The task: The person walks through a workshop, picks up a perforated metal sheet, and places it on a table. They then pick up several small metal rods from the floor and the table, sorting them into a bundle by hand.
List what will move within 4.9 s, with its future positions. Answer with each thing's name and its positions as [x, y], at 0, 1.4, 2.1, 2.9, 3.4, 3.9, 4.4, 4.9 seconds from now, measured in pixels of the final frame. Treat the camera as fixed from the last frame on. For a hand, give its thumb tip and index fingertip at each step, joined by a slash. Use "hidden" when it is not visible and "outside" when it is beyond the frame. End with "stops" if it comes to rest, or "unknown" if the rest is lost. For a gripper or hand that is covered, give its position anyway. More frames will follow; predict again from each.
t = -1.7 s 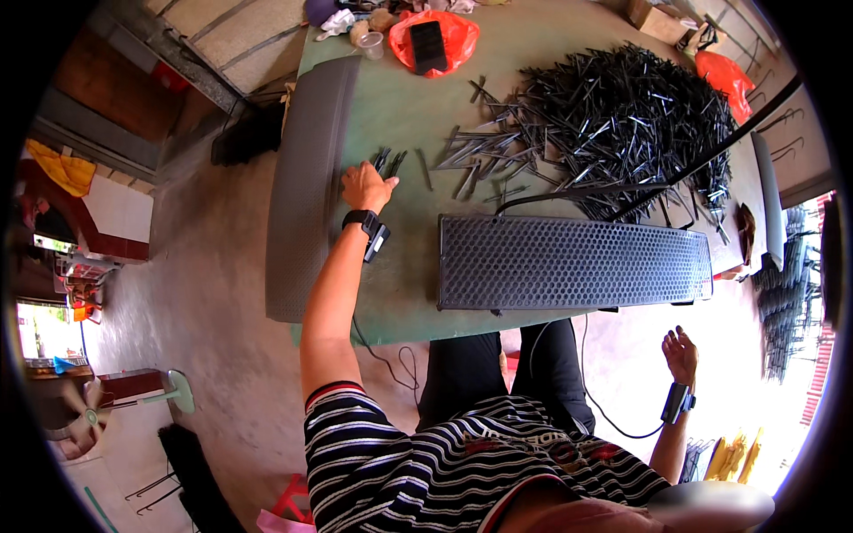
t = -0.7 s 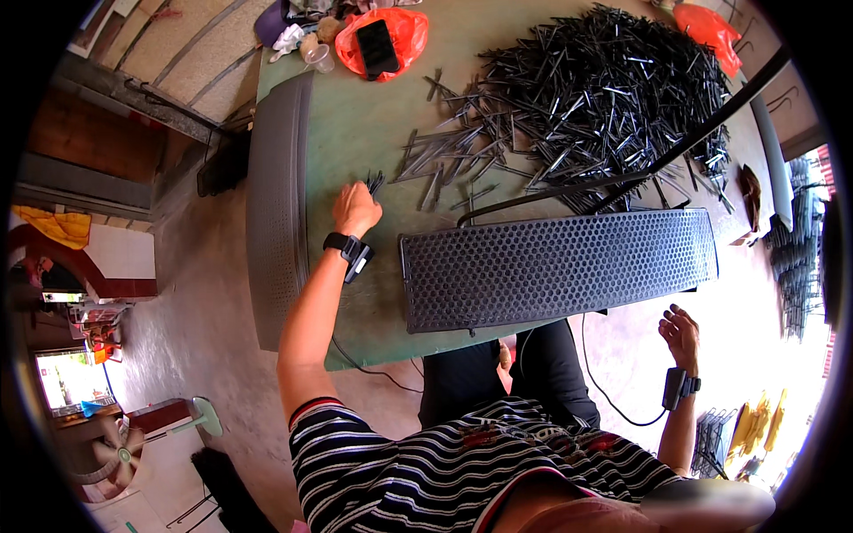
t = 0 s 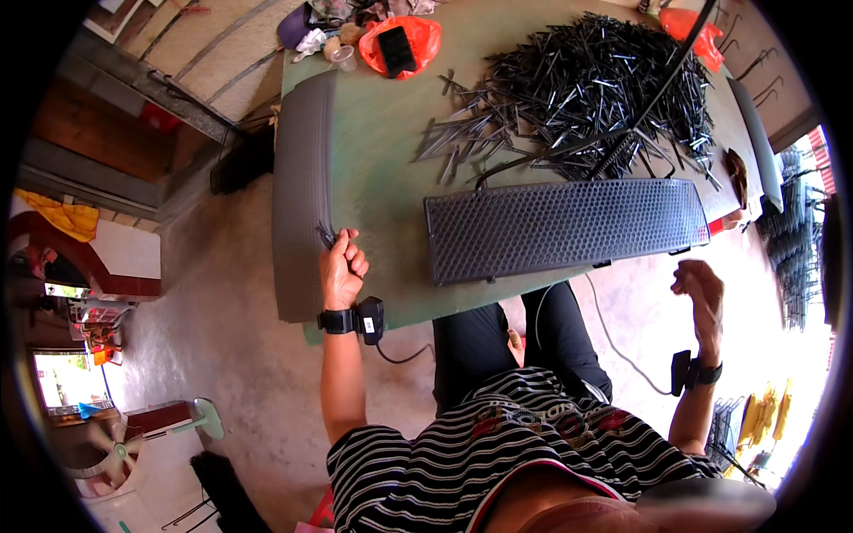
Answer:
bundle of thin black rods: [329, 240] [362, 174] [369, 179] [376, 184] stops
left hand: [344, 230]/[353, 236] [361, 154]/[368, 150] [370, 163]/[378, 157] [377, 168]/[384, 160] [381, 165]/[398, 157] [380, 168]/[395, 160] [372, 170]/[382, 162] [378, 170]/[388, 161]
right hand: [689, 273]/[681, 264] [467, 128]/[464, 116] [489, 172]/[500, 163] [498, 160]/[510, 172] [432, 145]/[446, 146] [388, 151]/[405, 146] [430, 165]/[427, 156] [429, 153]/[427, 147]

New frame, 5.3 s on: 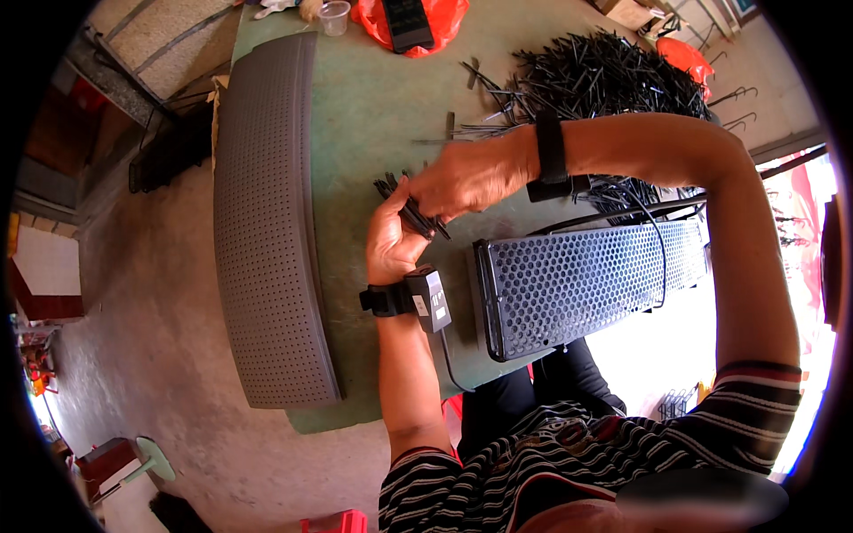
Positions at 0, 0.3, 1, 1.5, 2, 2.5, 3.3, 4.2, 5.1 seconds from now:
left hand: [402, 180]/[417, 174] [407, 187]/[413, 177] [422, 189]/[424, 175] [404, 183]/[413, 175] stops
right hand: [446, 214]/[437, 204] [458, 145]/[449, 145] [400, 158]/[409, 162] [427, 169]/[412, 168] [479, 149]/[475, 142] [463, 150]/[458, 146] [431, 145]/[434, 138] [476, 134]/[469, 123] [507, 150]/[509, 136]

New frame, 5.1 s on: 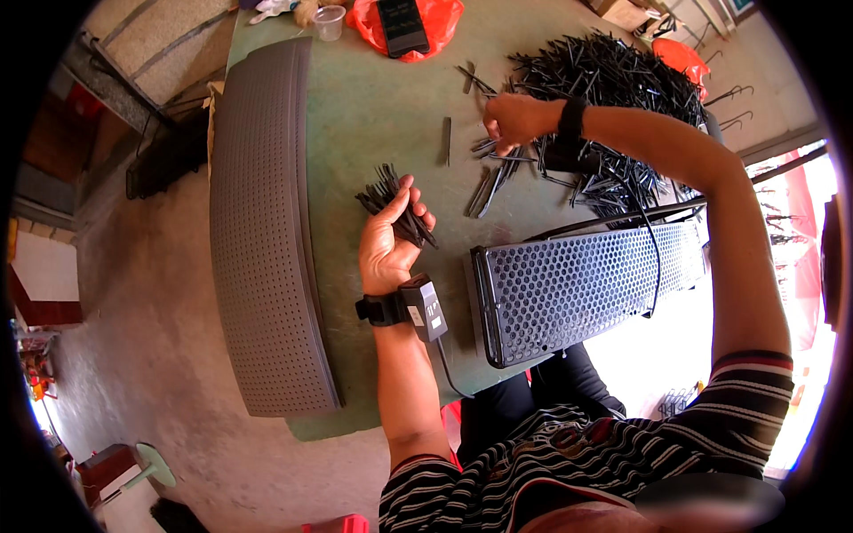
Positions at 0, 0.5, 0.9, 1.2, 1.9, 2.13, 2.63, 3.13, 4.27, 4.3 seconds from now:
right hand: [506, 154]/[508, 140] [497, 131]/[493, 123] [489, 135]/[488, 128] [490, 142]/[489, 136] [416, 166]/[424, 167] [437, 160]/[456, 157] [491, 163]/[497, 155] [470, 152]/[478, 146] [469, 147]/[468, 139] [468, 146]/[466, 139]

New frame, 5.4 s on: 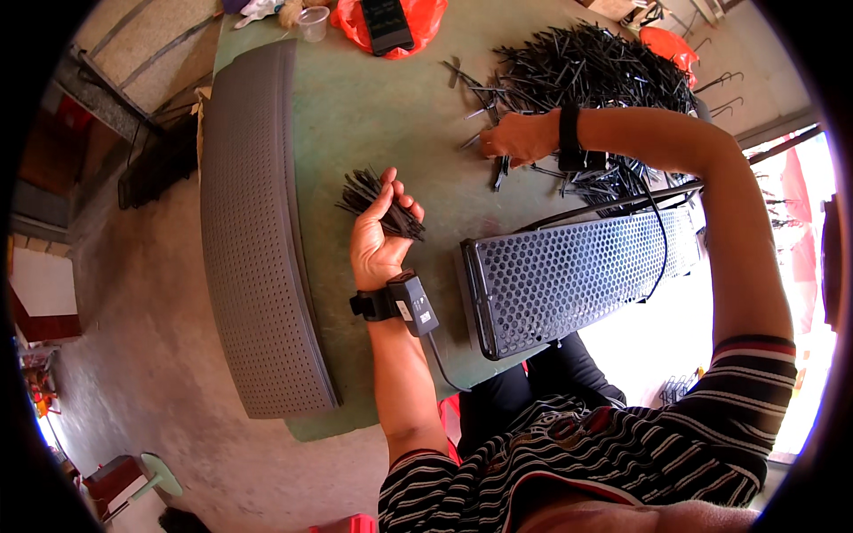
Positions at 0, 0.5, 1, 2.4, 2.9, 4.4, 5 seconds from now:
right hand: [510, 166]/[499, 152] [453, 138]/[461, 145] [453, 141]/[458, 141] [451, 134]/[461, 135] [464, 128]/[453, 125] [440, 154]/[420, 155] [459, 76]/[476, 85]

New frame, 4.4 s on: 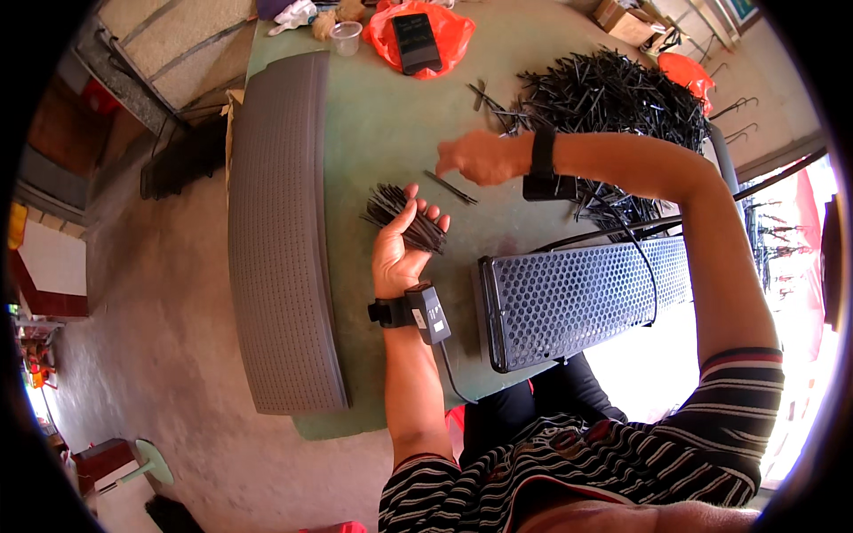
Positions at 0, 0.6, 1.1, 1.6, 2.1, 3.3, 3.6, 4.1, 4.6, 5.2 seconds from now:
right hand: [462, 174]/[443, 174] [483, 100]/[498, 109] [484, 116]/[493, 110] [483, 155]/[496, 154] [499, 162]/[498, 157] [460, 181]/[472, 181] [438, 198]/[448, 204] [499, 175]/[492, 172] [510, 157]/[503, 151] [472, 152]/[471, 145]

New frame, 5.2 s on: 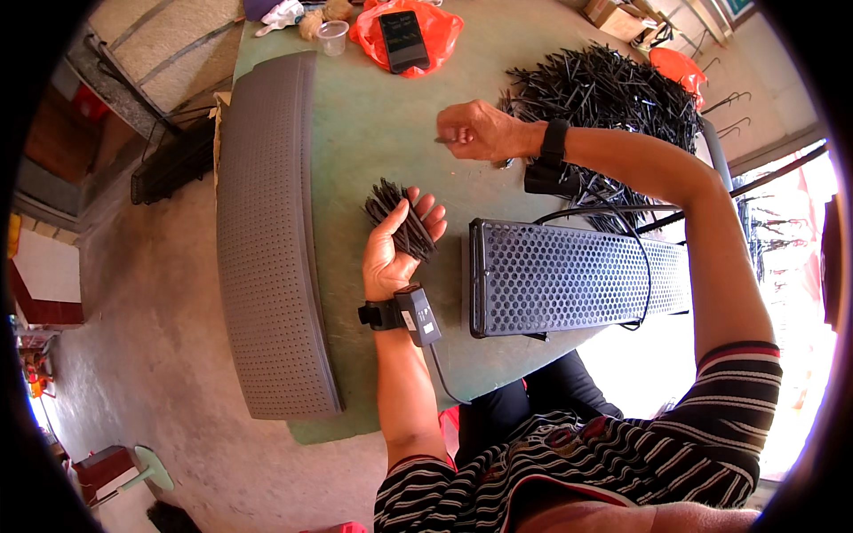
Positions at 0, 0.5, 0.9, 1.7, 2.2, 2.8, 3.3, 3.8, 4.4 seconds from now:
thin black rod: hidden hidden hidden hidden [412, 158] [412, 158] [412, 158] [398, 130] hidden
left hand: [408, 201]/[418, 192] [409, 205]/[411, 189] [407, 206]/[405, 188] [403, 207]/[404, 188] [399, 203]/[396, 184] [405, 209]/[401, 189] [401, 204]/[400, 190] [401, 208]/[398, 192] [411, 212]/[410, 190]
right hand: [463, 150]/[462, 143] [485, 142]/[469, 123] [505, 157]/[491, 142] [491, 171]/[482, 171] [484, 141]/[481, 139] [452, 165]/[455, 165] [441, 166]/[441, 160] [441, 137]/[439, 136] [448, 158]/[454, 154]

